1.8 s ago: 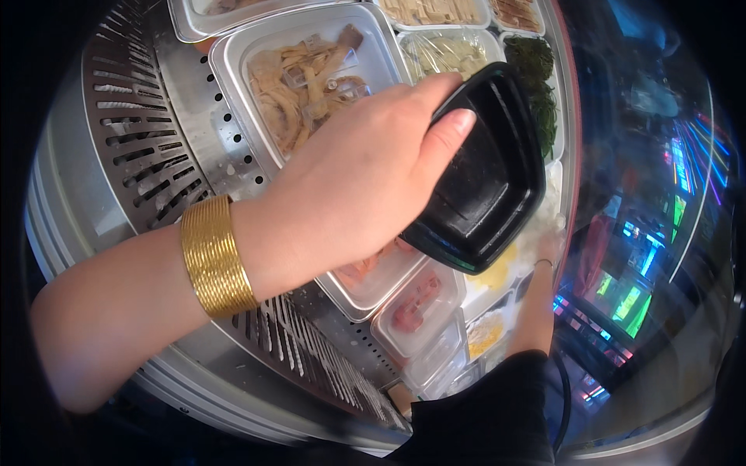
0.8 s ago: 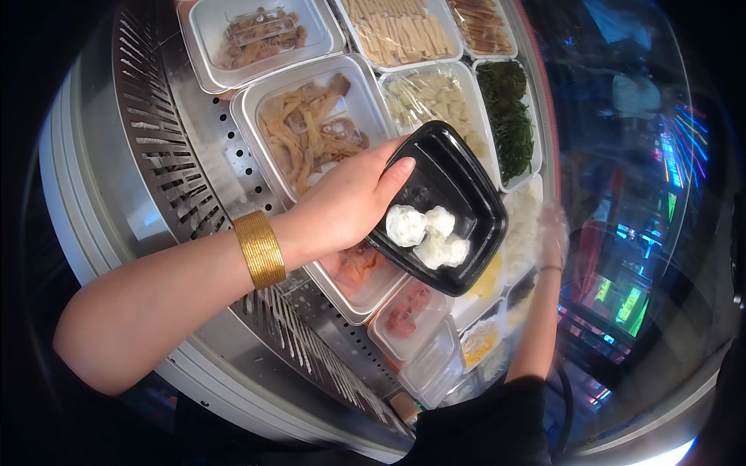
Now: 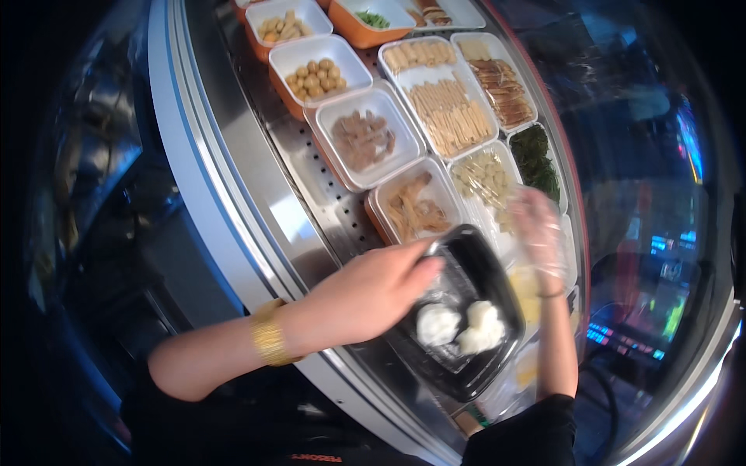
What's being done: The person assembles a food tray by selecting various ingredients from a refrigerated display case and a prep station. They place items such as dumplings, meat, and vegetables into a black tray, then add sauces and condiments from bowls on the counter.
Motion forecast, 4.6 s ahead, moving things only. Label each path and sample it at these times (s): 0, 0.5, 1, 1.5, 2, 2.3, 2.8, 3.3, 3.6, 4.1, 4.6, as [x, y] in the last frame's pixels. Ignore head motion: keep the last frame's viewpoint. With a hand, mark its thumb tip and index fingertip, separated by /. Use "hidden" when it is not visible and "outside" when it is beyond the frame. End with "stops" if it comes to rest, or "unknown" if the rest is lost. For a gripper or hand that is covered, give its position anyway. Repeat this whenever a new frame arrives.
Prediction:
black plastic tray: [459, 312] [191, 240] [196, 197] [215, 199] [217, 195] [216, 183] [258, 134] [290, 127] stops
handful of white dumplings: [462, 326] [194, 237] [198, 192] [218, 195] [224, 190] [223, 179] [267, 132] [298, 124] [302, 125] stops
clear plastic lid: [366, 137] [379, 127] [432, 114] [479, 175] [466, 101] [466, 101] [466, 101] [466, 101] [466, 101] [466, 101] [430, 202]
handful of brown meat slices: hidden hidden hidden hidden [366, 140] [371, 150] [408, 131] [283, 108] stops
left hand: [434, 260]/[433, 258] [114, 187]/[136, 184] [109, 152]/[134, 154] [127, 153]/[150, 156] [134, 157]/[160, 154] [137, 152]/[163, 156] [186, 97]/[206, 107] [218, 90]/[241, 96] [216, 90]/[240, 98] [209, 93]/[233, 107] [207, 90]/[231, 105]
right hand: [511, 207]/[518, 194] [343, 153]/[348, 150] [389, 190]/[391, 184] [392, 233]/[414, 224] [356, 138]/[369, 135] [359, 139]/[375, 146] [413, 107]/[401, 106] [373, 113]/[344, 73] [391, 114]/[366, 76] [455, 92]/[425, 79] [399, 241]/[407, 234]

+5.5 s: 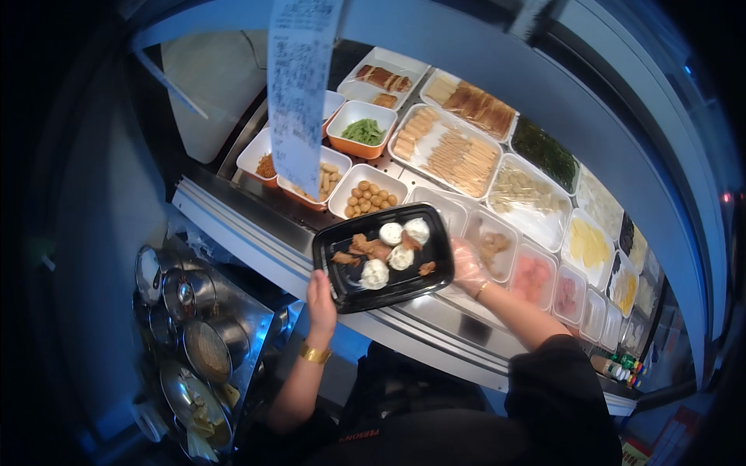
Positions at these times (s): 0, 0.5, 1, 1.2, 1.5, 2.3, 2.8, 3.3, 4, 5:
black plastic tray: [382, 257] [298, 296] [332, 275] [339, 280] [340, 286] [351, 299] [348, 304] [350, 293] [348, 296] [371, 280]
handful of white dumplings: [395, 250] [302, 291] [342, 268] [349, 275] [350, 281] [361, 294] [356, 298] [358, 286] [356, 289] [381, 274]
clear plastic lid: [443, 217] [488, 196] [433, 220] [432, 221] [459, 210] [491, 240] [491, 240] [491, 240] [491, 240] [487, 244]
handful of brown meat slices: [366, 249] [272, 302] [304, 281] [310, 285] [311, 290] [324, 303] [323, 309] [325, 297] [324, 300] [354, 273]
left hand: [312, 274]/[328, 277] [235, 322]/[248, 308] [266, 306]/[279, 294] [271, 309]/[282, 294] [270, 312]/[285, 301] [283, 323]/[294, 309] [283, 330]/[294, 318] [285, 317]/[299, 305] [285, 319]/[298, 306] [307, 297]/[323, 287]
right hand: [439, 251]/[439, 247] [493, 227]/[497, 217] [431, 250]/[429, 241] [424, 251]/[422, 243] [460, 251]/[459, 239] [440, 222]/[438, 216] [411, 211]/[415, 211] [431, 218]/[437, 215] [419, 229]/[423, 217] [486, 276]/[495, 258]

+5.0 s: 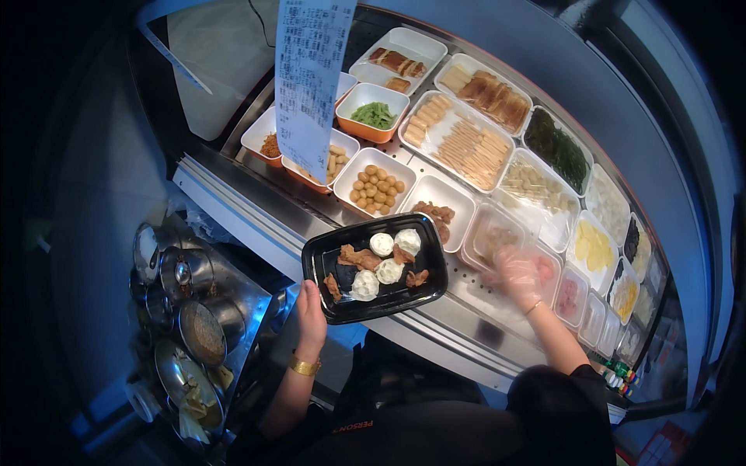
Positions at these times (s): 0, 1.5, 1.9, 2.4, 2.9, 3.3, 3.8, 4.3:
black plastic tray: [374, 268] [405, 294] [520, 330] [543, 338] [549, 339] [564, 346] [579, 338] [585, 343]
handful of white dumplings: [386, 262] [412, 292] [525, 327] [547, 335] [553, 335] [569, 340] [584, 335] [590, 340]
clear plastic lid: [494, 239] [471, 239] stops
handful of brown meat slices: [358, 260] [379, 294] [506, 343] [534, 348] [543, 342] [561, 342] [574, 333] [578, 336]
handful of brown meat chunks: hidden hidden hidden hidden hidden hidden [621, 351] [586, 336]
left hand: [307, 282]/[324, 272] [334, 309]/[349, 287] [490, 362]/[494, 339] [525, 368]/[520, 347] [538, 355]/[533, 338] [556, 350]/[550, 336] [569, 335]/[559, 328] [574, 337]/[564, 331]
right hand: [492, 271]/[502, 254] [533, 291]/[539, 284] [592, 346]/[593, 343] [589, 340]/[590, 338] [598, 327]/[599, 327] [584, 318]/[583, 319] [630, 343]/[619, 337] [595, 331]/[595, 324]

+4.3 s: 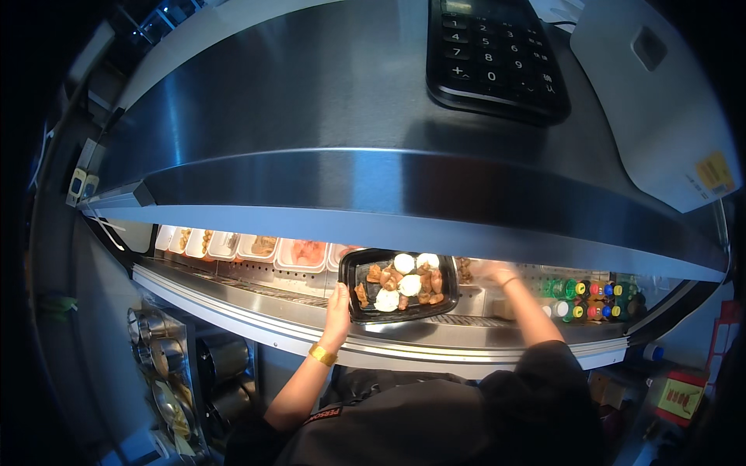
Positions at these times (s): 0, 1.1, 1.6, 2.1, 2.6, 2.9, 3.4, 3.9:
black plastic tray: [399, 284] [396, 284] [394, 283] [389, 287] [341, 308] [340, 318] [346, 299] [419, 227]
handful of white dumplings: [407, 280] [403, 276] [401, 276] [397, 280] [350, 305] [348, 313] [354, 296] [424, 236]
handful of brown meat slices: [373, 280] [368, 277] [367, 277] [365, 278] [320, 309] [317, 319] [321, 306] hidden
clear plastic lid: hidden hidden hidden hidden [426, 254] [485, 260] [478, 269] [478, 269]
handful of brown meat chunks: [393, 277] [389, 275] [387, 274] [384, 278] [332, 302] [328, 312] [331, 296] [413, 225]
left hand: [340, 282]/[353, 280] [336, 280]/[347, 278] [337, 279]/[344, 276] [330, 287]/[345, 284] [285, 327]/[301, 315] [287, 340]/[304, 328] [290, 320]/[303, 309] [394, 228]/[391, 219]
right hand: [471, 266]/[477, 257] [475, 257]/[475, 260] [507, 245]/[486, 254] [465, 254]/[467, 243] [434, 257]/[433, 256] [487, 283]/[487, 281] [502, 243]/[510, 234] [527, 141]/[531, 138]

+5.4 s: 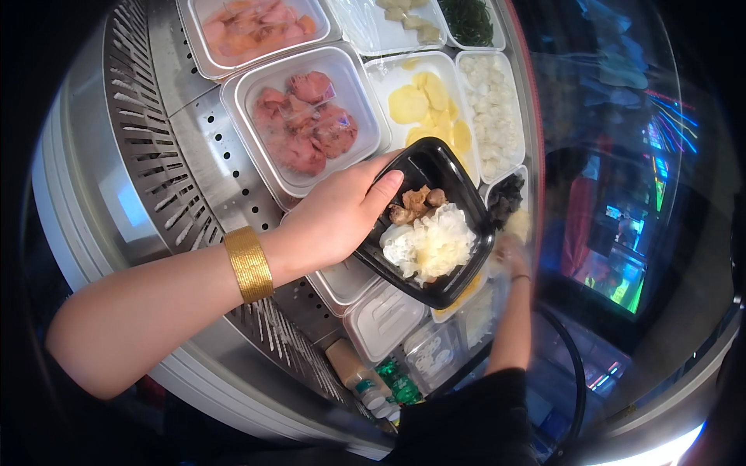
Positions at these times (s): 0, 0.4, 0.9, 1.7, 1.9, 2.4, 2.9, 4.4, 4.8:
black plastic tray: [424, 224] [423, 228] [416, 231] [421, 234] [417, 233] [412, 216] [425, 186] [417, 198] [421, 206]
handful of white dumplings: [401, 247] [400, 251] [391, 251] [396, 256] [393, 254] [387, 237] [394, 207] [387, 214] [388, 222]
handful of brown meat chunks: [414, 206] [406, 209] [399, 212] [402, 213] [399, 212] [390, 197] [394, 161] [388, 171] [391, 179]
clump of white fungus: [441, 241] [438, 242] [430, 242] [433, 241] [430, 239] [424, 224] [427, 200] [423, 208] [424, 213]
clump of white fungus: hidden [513, 241] [529, 279] [438, 279] [434, 279] [428, 262] [446, 245] [434, 254] [434, 262]
clump of white fungus: hidden hidden hidden [517, 235] [516, 240] [512, 244] [457, 197] [454, 211] [454, 217]
bunch of yellow vegetable strips: [458, 288] [458, 288] [458, 288] [458, 288] [458, 288] [458, 288] [458, 288] [470, 288] [497, 300]
left hand: [399, 172]/[399, 163] [396, 176]/[397, 175] [393, 183]/[396, 173] [396, 185]/[398, 176] [391, 181]/[394, 178] [383, 165]/[390, 167] [378, 112]/[382, 136] [382, 129]/[384, 144] [387, 139]/[392, 149]
right hand: [503, 237]/[506, 233] [505, 244]/[511, 237] [555, 259]/[545, 243] [496, 244]/[504, 238] [510, 251]/[511, 247] [536, 255]/[530, 242] [475, 284]/[486, 272] [478, 297]/[483, 292] [505, 307]/[507, 298]

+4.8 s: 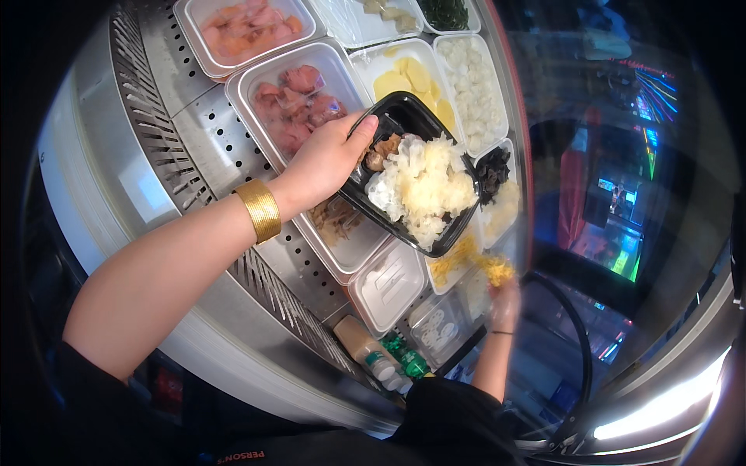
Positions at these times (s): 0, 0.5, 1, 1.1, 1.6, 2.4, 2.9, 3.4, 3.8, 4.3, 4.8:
black plastic tray: [410, 175] [410, 205] [427, 222] [421, 241] [395, 288] hidden hidden hidden hidden hidden hidden
handful of white dumplings: [382, 192] [385, 215] hidden hidden hidden hidden hidden hidden hidden hidden hidden
handful of brown meat chunks: [381, 153] [386, 180] [393, 207] [392, 219] [344, 264] hidden hidden hidden hidden hidden hidden
clump of white fungus: [414, 181] [417, 204] [436, 218] [432, 233] [416, 261] hidden hidden hidden hidden hidden hidden
clump of white fungus: [427, 224] [422, 251] hidden hidden hidden hidden hidden hidden hidden hidden hidden
clump of white fungus: [441, 182] [443, 202] [462, 221] [460, 237] [451, 280] hidden hidden hidden hidden hidden hidden
bunch of yellow vegetable strips: [494, 269] [465, 252] [438, 265] [429, 277] [444, 347] hidden hidden hidden hidden hidden hidden
left hand: [375, 117]/[380, 127] [383, 152]/[380, 151] [388, 174]/[385, 183] [386, 184]/[382, 192] [310, 242]/[333, 235] unknown
right hand: [503, 276]/[504, 267] [495, 265]/[494, 243] [446, 274]/[458, 253] [445, 282]/[455, 267] [481, 357]/[491, 334] unknown

